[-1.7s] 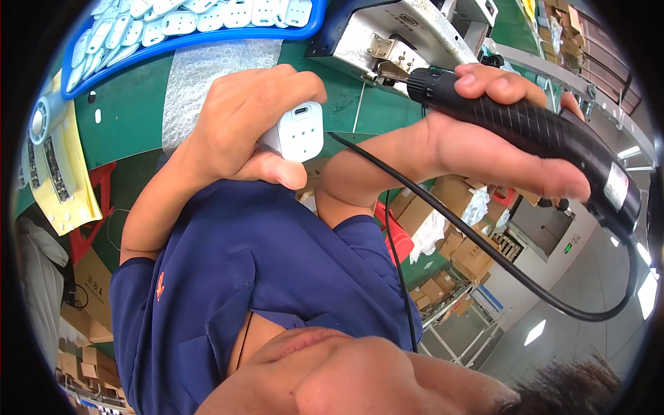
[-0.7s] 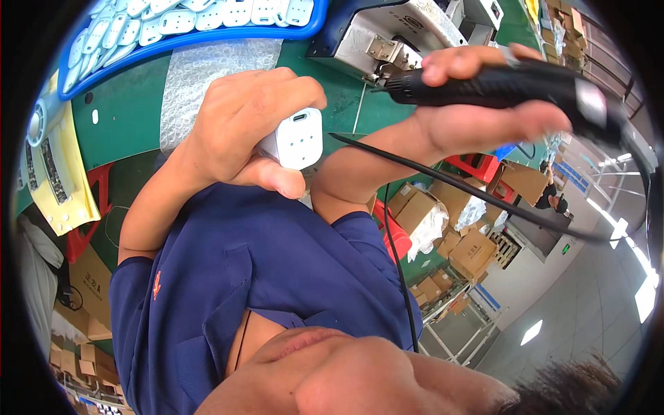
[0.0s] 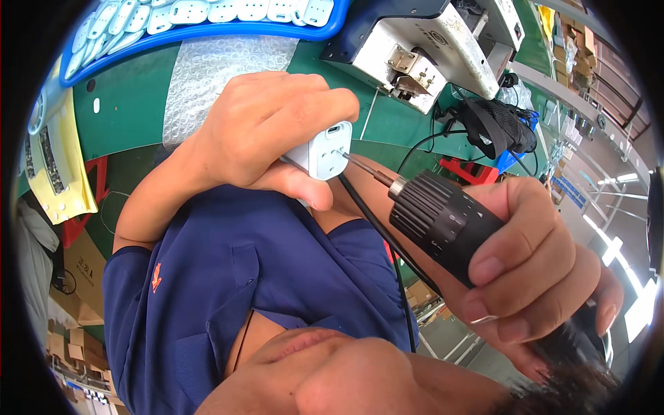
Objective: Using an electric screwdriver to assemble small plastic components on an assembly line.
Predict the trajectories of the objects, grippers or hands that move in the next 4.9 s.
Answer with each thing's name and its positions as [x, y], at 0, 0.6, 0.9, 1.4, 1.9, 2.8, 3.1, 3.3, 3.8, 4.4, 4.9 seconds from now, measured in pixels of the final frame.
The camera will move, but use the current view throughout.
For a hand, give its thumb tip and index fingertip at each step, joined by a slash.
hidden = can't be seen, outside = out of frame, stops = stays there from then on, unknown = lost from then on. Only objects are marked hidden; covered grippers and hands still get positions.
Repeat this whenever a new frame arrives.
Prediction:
black electric screwdriver: [493, 265] [507, 270] [504, 247] [485, 255] [540, 100] [493, 269] [484, 260] [488, 263] [476, 273] [491, 280] [506, 279]
light blue handheld fan: [311, 145] [318, 139] [314, 140] [327, 140] [332, 145] [324, 143] [321, 149] [326, 149] [317, 145] [321, 149] [320, 139]
left hand: [319, 221]/[343, 108] [329, 221]/[346, 114] [333, 218]/[347, 117] [336, 216]/[350, 115] [334, 213]/[340, 105] [336, 216]/[356, 107] [347, 202]/[362, 118] [353, 202]/[366, 116] [344, 197]/[357, 114] [341, 190]/[353, 107] [337, 163]/[351, 96]
right hand: [535, 388]/[606, 317] [549, 375]/[604, 315] [566, 359]/[619, 284] [547, 348]/[595, 280] [605, 184]/[552, 55] [532, 366]/[585, 313] [507, 318]/[506, 292] [497, 314]/[520, 301] [505, 363]/[582, 305] [518, 371]/[571, 319] [522, 349]/[584, 305]

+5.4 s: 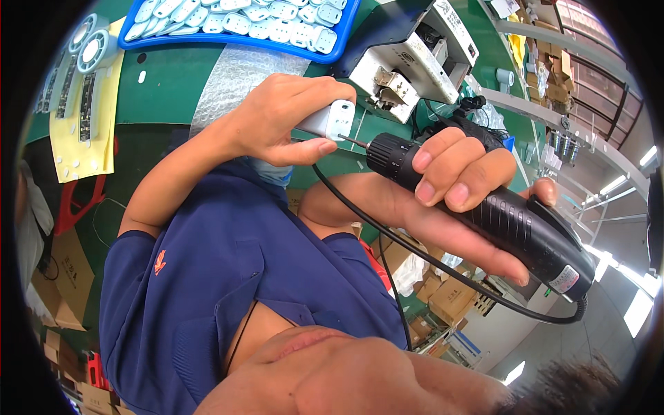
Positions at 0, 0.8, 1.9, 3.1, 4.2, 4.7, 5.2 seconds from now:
black electric screwdriver: [479, 207] [485, 207] [246, 7] [360, 96] [478, 200] [467, 180] [493, 195]
light blue handheld fan: [324, 118] [287, 117] hidden hidden hidden hidden hidden
light blue handheld fan: [88, 88] [88, 88] [88, 88] [301, 106] [315, 118] stops
light blue plastic end cap: hidden hidden hidden [312, 129] [331, 128] stops
left hand: [329, 144]/[346, 101] [304, 172]/[323, 96] unknown
right hand: [523, 291]/[557, 186] [521, 278]/[551, 198] [237, 35]/outside [317, 126]/[344, 84] [526, 245]/[578, 198] [523, 205]/[575, 168] [538, 253]/[570, 193]

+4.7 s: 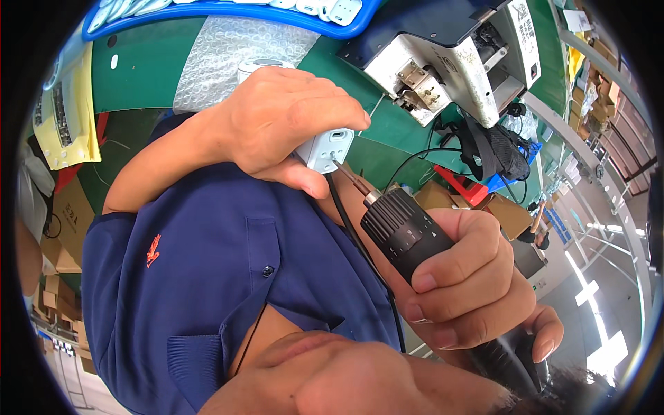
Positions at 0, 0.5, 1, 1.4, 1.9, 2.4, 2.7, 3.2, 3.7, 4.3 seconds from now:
black electric screwdriver: [451, 290] [488, 260] [510, 227] [503, 205] [493, 217] [487, 235] [506, 229] [487, 256] [477, 266] [516, 225]
light blue handheld fan: [311, 141] [314, 141] [318, 139] [321, 143] [321, 145] [322, 148] [328, 149] [320, 148] [324, 143] [327, 148]
left hand: [318, 209]/[352, 117] [319, 210]/[354, 120] [316, 197]/[353, 114] [320, 197]/[358, 115] [319, 205]/[359, 110] [323, 199]/[369, 118] [317, 209]/[356, 110] [314, 210]/[362, 114] [318, 213]/[367, 121] [319, 204]/[367, 118]
right hand: [481, 351]/[553, 346] [498, 340]/[560, 302] [502, 327]/[567, 247] [518, 299]/[556, 184] [504, 307]/[554, 205] [497, 328]/[559, 226] [516, 303]/[571, 198] [499, 350]/[564, 272] [482, 373]/[546, 336] [524, 320]/[570, 221]

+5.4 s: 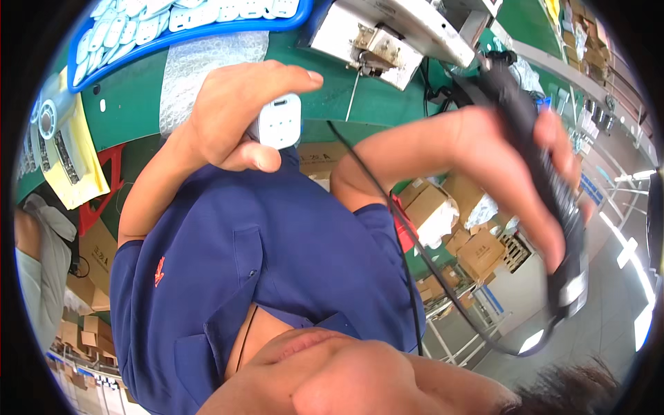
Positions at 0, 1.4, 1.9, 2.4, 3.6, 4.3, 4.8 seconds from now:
black electric screwdriver: [537, 171] [538, 197] [530, 170] [494, 207] [447, 227] [470, 262] [470, 245]
light blue handheld fan: [268, 118] [283, 115] [274, 120] [274, 129] [272, 123] [267, 124] [280, 123]
light blue plastic end cap: [280, 120] [297, 120] [290, 123] [293, 130] [296, 128] [289, 124] [308, 125]
left hand: [279, 181]/[311, 76] [291, 185]/[318, 87] [284, 186]/[313, 83] [284, 190]/[315, 89] [293, 187]/[314, 94] [282, 185]/[309, 87] [304, 172]/[327, 93]
right hand: [546, 284]/[593, 202] [548, 284]/[603, 211] [556, 283]/[597, 153] [549, 303]/[583, 152] [523, 362]/[596, 253] [520, 379]/[584, 309] [517, 349]/[589, 286]

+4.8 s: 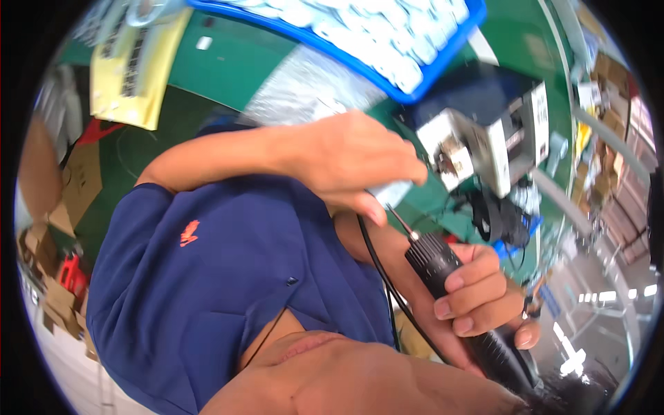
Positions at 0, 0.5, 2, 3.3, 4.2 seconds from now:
black electric screwdriver: [472, 311] [474, 310] [334, 33] [400, 172] [495, 289]
light blue handheld fan: [379, 185] [388, 161] [560, 105] stops
light blue handheld fan: [138, 47] [138, 47] [138, 47] [333, 167] [356, 175]
light blue plastic end cap: hidden hidden hidden [350, 179] [373, 190]
left hand: [378, 228]/[411, 176] [391, 224]/[419, 179] outside [342, 213]/[378, 163] [358, 227]/[390, 160]
right hand: [485, 382]/[539, 339] [473, 370]/[517, 320] [331, 60]/[366, 28] [349, 174]/[390, 155] [498, 363]/[549, 282]

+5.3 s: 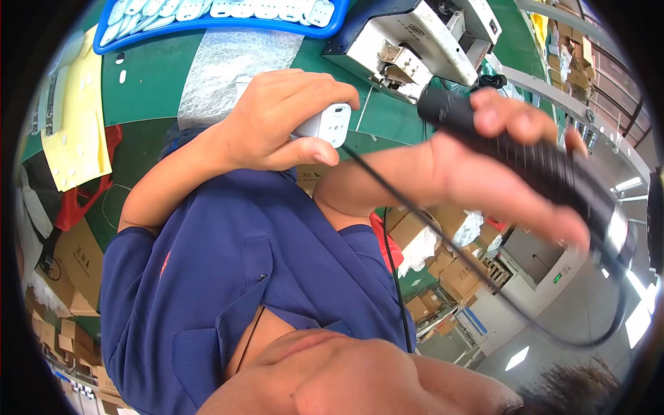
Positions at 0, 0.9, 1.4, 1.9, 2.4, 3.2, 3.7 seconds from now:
black electric screwdriver: [529, 161] [484, 223] [520, 255] [458, 124] [410, 82] outside outside
light blue handheld fan: [314, 121] [316, 124] [314, 116] outside hidden hidden hidden
light blue plastic end cap: [333, 126] [330, 130] [303, 110] outside hidden hidden hidden
left hand: [337, 174]/[345, 99] [321, 184]/[343, 103] [315, 150]/[318, 92] unknown
right hand: [574, 276]/[575, 135] [543, 325]/[576, 220] [514, 282]/[499, 207] [469, 165]/[437, 78] [384, 87]/[403, 60] outside outside

